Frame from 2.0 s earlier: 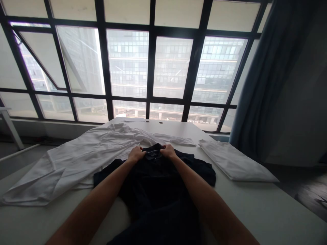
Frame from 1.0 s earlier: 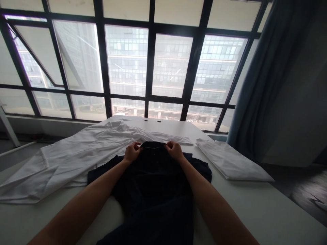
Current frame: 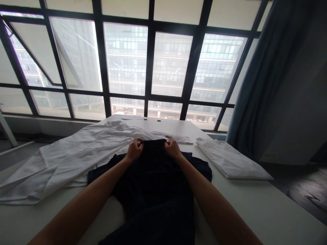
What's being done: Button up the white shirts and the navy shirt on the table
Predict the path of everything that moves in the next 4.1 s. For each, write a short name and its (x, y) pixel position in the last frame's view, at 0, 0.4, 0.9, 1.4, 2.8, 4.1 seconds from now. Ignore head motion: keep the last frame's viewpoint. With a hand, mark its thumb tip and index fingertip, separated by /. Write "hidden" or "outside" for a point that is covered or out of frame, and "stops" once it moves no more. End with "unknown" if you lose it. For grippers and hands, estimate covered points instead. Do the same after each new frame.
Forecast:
left hand: (143, 145)/(142, 141) (150, 158)/(151, 158) (154, 154)/(153, 156) (152, 160)/(153, 159) (152, 154)/(153, 153) (159, 157)/(158, 159)
right hand: (165, 143)/(164, 138) (152, 159)/(156, 158) (156, 153)/(156, 155) (153, 158)/(157, 160) (161, 154)/(161, 156) (159, 155)/(159, 157)

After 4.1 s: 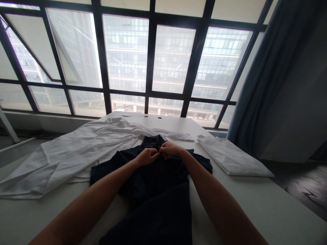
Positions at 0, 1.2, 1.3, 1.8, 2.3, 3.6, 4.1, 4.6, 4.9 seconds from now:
navy shirt: (156, 185) (159, 188) (158, 188) (157, 187) (141, 207) hidden (98, 151) (58, 162) (58, 162)
white shirt with chest pocket: (232, 155) (232, 155) (232, 155) (232, 155) (232, 155) (232, 155) (232, 155) (228, 149) (162, 152)
white long-sleeved shirt: (78, 152) (78, 152) (78, 152) (78, 152) (78, 152) (58, 143) (35, 158) stops
left hand: (160, 154)/(160, 156) (157, 152)/(156, 155) (157, 153)/(156, 155) (161, 154)/(155, 159) (127, 172)/(129, 170) unknown
right hand: (160, 152)/(161, 154) (158, 156)/(161, 156) (159, 157)/(161, 156) (167, 152)/(168, 153) (187, 160)/(186, 158) (156, 149)/(156, 144) (192, 145)/(194, 142) (223, 134)/(223, 135) (169, 160)/(162, 155)

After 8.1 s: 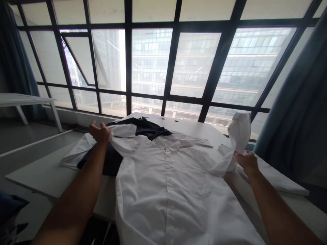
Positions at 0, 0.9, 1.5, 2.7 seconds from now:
white shirt with chest pocket: hidden (170, 194) (169, 194) (168, 181)

